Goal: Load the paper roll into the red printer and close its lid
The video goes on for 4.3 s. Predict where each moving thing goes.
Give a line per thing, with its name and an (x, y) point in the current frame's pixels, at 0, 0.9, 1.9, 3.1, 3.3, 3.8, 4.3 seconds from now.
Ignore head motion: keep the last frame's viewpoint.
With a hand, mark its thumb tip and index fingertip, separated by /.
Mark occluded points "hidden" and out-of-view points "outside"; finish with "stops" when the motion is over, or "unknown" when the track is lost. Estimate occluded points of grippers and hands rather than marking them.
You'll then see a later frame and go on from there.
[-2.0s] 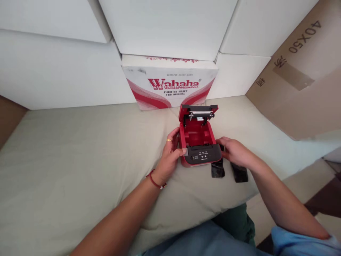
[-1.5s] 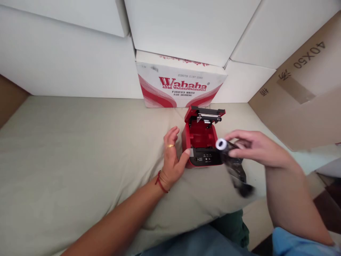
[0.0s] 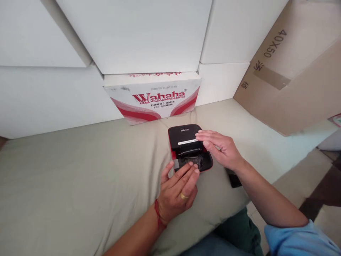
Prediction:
black paper roll: (189, 161) (193, 160) (190, 145) (199, 148) (224, 153) (213, 165) (213, 165)
black paper roll: (234, 178) (234, 178) (234, 178) (234, 178) (234, 178) (234, 178) (245, 165)
left hand: (191, 181)/(201, 173) (186, 182)/(192, 169) (170, 158)/(165, 142) (158, 150)/(170, 154) (157, 151)/(169, 147) (166, 158)/(164, 159) (165, 161)/(166, 160)
right hand: (203, 142)/(193, 141) (205, 174)/(195, 168) (208, 163)/(197, 159) (206, 152)/(201, 143) (229, 153)/(222, 148) (226, 152)/(220, 144) (234, 159)/(226, 150)

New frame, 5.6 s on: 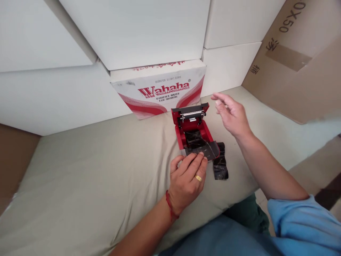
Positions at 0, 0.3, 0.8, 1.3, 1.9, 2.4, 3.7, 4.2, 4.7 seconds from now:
black paper roll: (193, 138) (193, 138) (199, 152) (203, 151) (204, 156) (198, 136) hidden (225, 162) (225, 162)
left hand: (203, 164)/(210, 160) (203, 165)/(209, 163) (202, 167)/(209, 165) (201, 168)/(210, 165) (184, 151)/(171, 128) (184, 151)/(172, 131) (181, 146)/(176, 133) (181, 146)/(177, 134) (179, 149)/(172, 136)
right hand: (213, 102)/(209, 97) (214, 107)/(199, 109) (215, 135)/(204, 139) (216, 141)/(207, 141) (215, 164)/(207, 158) (215, 152)/(207, 155) unknown

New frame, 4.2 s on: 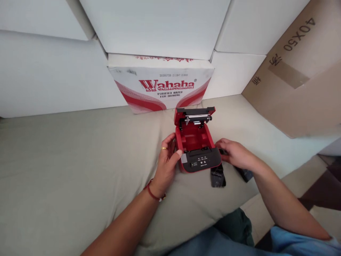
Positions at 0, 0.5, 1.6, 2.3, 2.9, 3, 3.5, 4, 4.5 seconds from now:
black paper roll: (218, 159) hidden (190, 145) (200, 157) (201, 151) (202, 160) (203, 159) (197, 145) (197, 146)
left hand: (180, 148)/(175, 134) (178, 151)/(171, 137) (199, 173)/(210, 171) (201, 174)/(210, 175) (193, 175)/(192, 161) (183, 166)/(174, 147) (183, 154)/(171, 119) (186, 156)/(173, 124) (186, 157)/(175, 123)

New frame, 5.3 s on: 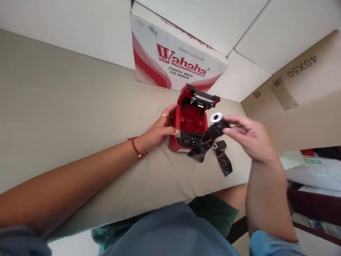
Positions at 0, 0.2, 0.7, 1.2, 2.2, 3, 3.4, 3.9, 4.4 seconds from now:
black paper roll: (220, 124) (220, 130) (213, 127) stops
black paper roll: (220, 148) (220, 148) (219, 143) (257, 162) (191, 123) (194, 135) (195, 138) (198, 134) (194, 139)
left hand: (180, 132)/(182, 105) (181, 132)/(182, 105) (180, 131)/(182, 104) (180, 128)/(181, 104) (186, 150)/(201, 148) (190, 154)/(198, 155) (190, 156)/(197, 158) (179, 139)/(183, 113) (181, 134)/(174, 97)
right hand: (221, 128)/(220, 120) (222, 131)/(222, 130) (224, 148)/(217, 141) (258, 164)/(250, 158) (195, 120)/(189, 114) (229, 102)/(209, 106) (214, 129)/(200, 128) (215, 127)/(201, 128) (205, 154)/(196, 143)

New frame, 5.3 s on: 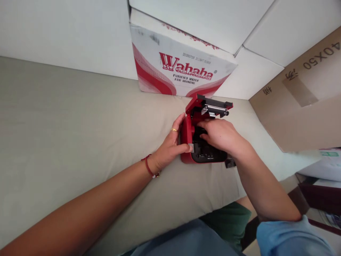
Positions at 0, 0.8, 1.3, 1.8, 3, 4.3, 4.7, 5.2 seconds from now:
red printer with black lid: (202, 131) (205, 130) (204, 130) (204, 132) (204, 129) (206, 137) (206, 137) (203, 131)
black paper roll: (230, 162) (230, 162) (227, 142) (242, 153) (202, 134) (210, 151) (207, 153) (201, 136)
black paper roll: (200, 135) (222, 167) stops
left hand: (193, 149)/(186, 113) (191, 147)/(188, 114) (192, 147)/(189, 115) (191, 142)/(186, 115) (206, 171)/(218, 169) (188, 143)/(183, 112) (192, 145)/(183, 111) (172, 132)/(173, 131)
right hand: (203, 134)/(197, 130) (224, 158)/(220, 153) (226, 142)/(220, 135) (241, 159)/(230, 145) (236, 101)/(222, 98) (225, 167)/(210, 163) (218, 170)/(212, 159) (212, 131)/(202, 128)

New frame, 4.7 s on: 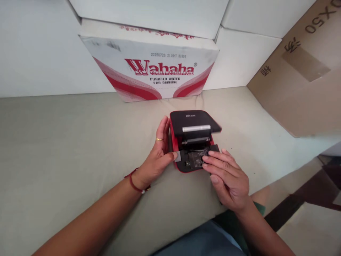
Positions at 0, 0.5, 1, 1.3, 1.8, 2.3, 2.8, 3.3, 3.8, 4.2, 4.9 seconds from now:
red printer with black lid: (195, 140) (191, 134) (191, 134) (191, 134) (191, 134) (191, 134) (191, 134) (191, 134) (191, 140) (192, 139) (194, 139)
black paper roll: (196, 158) (190, 139) (194, 135) (244, 146) (225, 158) stops
black paper roll: (214, 175) (214, 175) (214, 175) (214, 175) (217, 171) (202, 150) (188, 130) (185, 141) (194, 161) (197, 159) (197, 163)
left hand: (179, 151)/(165, 116) (160, 139)/(161, 138) (165, 141)/(162, 140) (169, 139)/(155, 151) (168, 144)/(155, 152) (164, 139)/(160, 141) (193, 178)/(201, 168) (193, 176)/(202, 175) (196, 183)/(202, 185) (193, 183)/(204, 182) (178, 152)/(161, 116)
right hand: (210, 175)/(199, 166) (199, 132)/(190, 130) (198, 144)/(196, 134) (245, 147)/(242, 144) (220, 165)/(211, 159) unknown

